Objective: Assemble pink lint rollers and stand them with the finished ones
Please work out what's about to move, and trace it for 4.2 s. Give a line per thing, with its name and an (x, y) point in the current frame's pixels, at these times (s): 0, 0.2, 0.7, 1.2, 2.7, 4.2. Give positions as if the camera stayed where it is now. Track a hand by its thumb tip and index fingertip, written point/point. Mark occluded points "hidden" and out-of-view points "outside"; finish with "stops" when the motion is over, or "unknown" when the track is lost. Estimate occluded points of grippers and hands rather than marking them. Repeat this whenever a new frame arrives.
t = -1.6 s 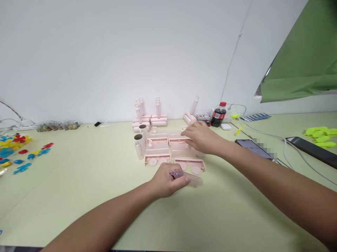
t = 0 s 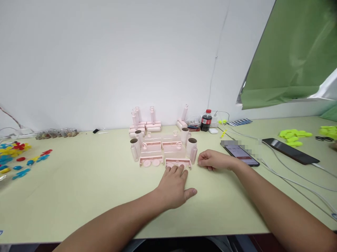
white adhesive paper roll: (191, 147) (191, 147) (191, 147) (191, 147) (179, 162) (169, 162)
round pink end disc: (182, 166) (182, 166) (182, 166) (182, 166) hidden (186, 177)
left hand: (197, 191)/(188, 173) (197, 198)/(191, 179) (196, 207)/(192, 203) (194, 201)/(193, 201) (184, 173)/(174, 150) (175, 168)/(172, 159)
right hand: (198, 165)/(203, 167) (196, 160)/(202, 162) (200, 144)/(200, 146) (199, 145)/(194, 136) (189, 154)/(191, 164) (188, 181)/(188, 182)

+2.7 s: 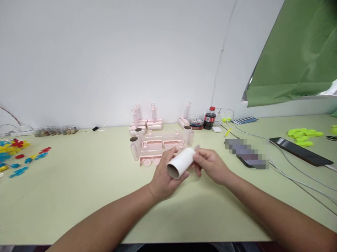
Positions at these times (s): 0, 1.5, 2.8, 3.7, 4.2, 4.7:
white adhesive paper roll: (181, 162) (170, 161) (175, 168) (164, 154) (163, 162) (168, 157)
round pink end disc: hidden (189, 178) (183, 164) (165, 144) (154, 149) (156, 156)
round pink end disc: (172, 166) (172, 166) (172, 166) (172, 166) (180, 172) (188, 178)
left hand: (187, 174)/(177, 150) (177, 169)/(174, 158) (182, 177)/(181, 163) (169, 159)/(162, 142) (159, 147)/(153, 151) (159, 147)/(155, 157)
right hand: (193, 154)/(194, 165) (191, 182)/(190, 183) (187, 167)/(180, 159) (182, 171)/(175, 154) (181, 181)/(179, 178) (186, 180)/(189, 181)

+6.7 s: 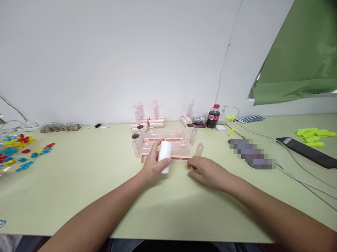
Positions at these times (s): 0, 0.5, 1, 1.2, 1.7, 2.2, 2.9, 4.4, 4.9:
clear pink roller handle: (199, 150) (204, 150) (209, 151) (241, 167) stops
white adhesive paper roll: (165, 155) (164, 155) (171, 161) (172, 164) (174, 168) (177, 168) (176, 168) stops
pink roller head frame: (181, 160) (184, 168) (179, 180) (180, 181) (184, 183) (185, 181) (186, 179) (182, 173) (181, 174)
left hand: (170, 159)/(163, 141) (169, 157)/(162, 140) (176, 165)/(170, 146) (178, 167)/(174, 148) (181, 171)/(178, 151) (182, 176)/(178, 151) (179, 163)/(179, 153) (184, 174)/(182, 161) (182, 174)/(180, 161)
right hand: (191, 172)/(190, 171) (196, 170)/(201, 173) (190, 169)/(188, 171) (187, 169)/(189, 172) (184, 160)/(185, 163) (185, 159)/(184, 164) (184, 156)/(187, 162) (182, 169)/(185, 167) (182, 168)/(184, 165)

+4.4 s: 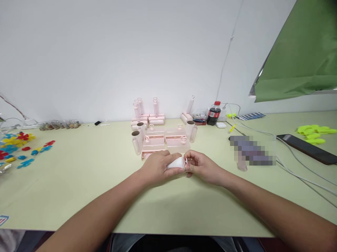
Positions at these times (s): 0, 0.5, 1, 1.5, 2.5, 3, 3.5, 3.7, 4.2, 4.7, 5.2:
clear pink roller handle: (242, 163) (242, 163) (242, 163) (242, 163) (242, 163) (214, 163) (192, 164) (192, 163) (191, 161) (191, 163) (192, 167)
white adhesive paper roll: (175, 164) (175, 163) (175, 165) (175, 160) (172, 155) (169, 156) (168, 156) (168, 156) (167, 156) (168, 157) (169, 160)
pink roller head frame: (183, 170) (182, 170) (182, 172) (182, 165) (179, 157) (176, 160) (175, 158) (174, 158) (174, 157) (174, 159) (177, 162)
left hand: (184, 170)/(182, 158) (183, 171)/(180, 158) (182, 174)/(181, 161) (181, 165)/(180, 154) (178, 158)/(176, 150) (174, 153)/(174, 147) (171, 148)/(172, 149) (170, 147)/(171, 152) (168, 146)/(169, 153) (169, 148)/(170, 154) (178, 160)/(175, 152)
right hand: (182, 166)/(185, 164) (182, 165)/(184, 162) (181, 168)/(184, 165) (184, 160)/(182, 153) (217, 149)/(221, 146) (220, 160)/(212, 155) (192, 168)/(182, 161) (192, 167)/(182, 160) (193, 161)/(185, 159) (191, 161)/(183, 160) (188, 164)/(183, 160)

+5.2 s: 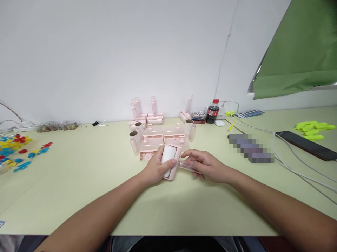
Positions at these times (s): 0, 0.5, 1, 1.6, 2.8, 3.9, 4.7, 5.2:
clear pink roller handle: (191, 167) (191, 170) (185, 152) (180, 147) (185, 157) (193, 163) (211, 148) (191, 158)
pink handle cap with loop: (182, 139) (182, 139) (182, 139) (202, 141) (203, 156) hidden (209, 163) hidden
white adhesive paper roll: (168, 160) (170, 159) (159, 152) (155, 150) (161, 155) (171, 153) (209, 126) (173, 151)
pink roller head frame: (176, 162) (177, 162) (167, 153) (163, 150) (169, 155) (180, 154) (213, 134) (180, 156)
translucent roller cover: (182, 146) hidden hidden hidden hidden hidden (184, 145) (161, 144)
left hand: (176, 160)/(174, 152) (181, 165)/(175, 151) (171, 151)/(164, 143) (166, 147)/(160, 142) (172, 152)/(165, 146) (182, 157)/(176, 146) (181, 147)/(182, 138) (162, 144)/(157, 137)
right hand: (187, 163)/(181, 160) (184, 160)/(185, 159) (188, 150)/(179, 137) (201, 138)/(199, 137) (202, 139)/(196, 148) (195, 173)/(190, 168) (198, 147)/(199, 151) (185, 164)/(187, 165)

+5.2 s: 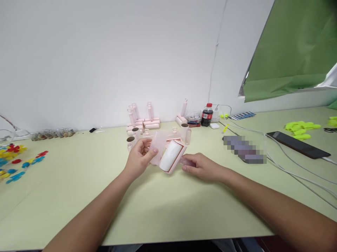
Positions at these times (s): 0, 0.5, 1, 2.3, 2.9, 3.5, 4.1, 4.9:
clear pink roller handle: (187, 162) (187, 163) (182, 162) (168, 110) stops
white adhesive paper roll: (171, 155) (171, 157) (169, 153) (169, 121) stops
pink roller head frame: (177, 160) (177, 160) (176, 155) (168, 118) stops
translucent roller cover: (157, 148) (165, 154) (169, 152) (169, 122) stops
white adhesive paper roll: (184, 132) (184, 132) (184, 132) (184, 132) (184, 132) (185, 132) (186, 132) (155, 153)
left hand: (158, 149)/(154, 142) (165, 157)/(160, 147) (173, 169)/(164, 142) (184, 178)/(185, 178) (184, 179)/(185, 179) (183, 180)/(184, 180) (184, 180)/(184, 179) (165, 152)/(162, 151)
right hand: (182, 168)/(184, 169) (182, 168)/(181, 169) (180, 165)/(178, 161) (168, 107)/(170, 103) (168, 107)/(171, 103) (153, 129)/(152, 133) (183, 129)/(185, 120) (173, 164)/(168, 152)

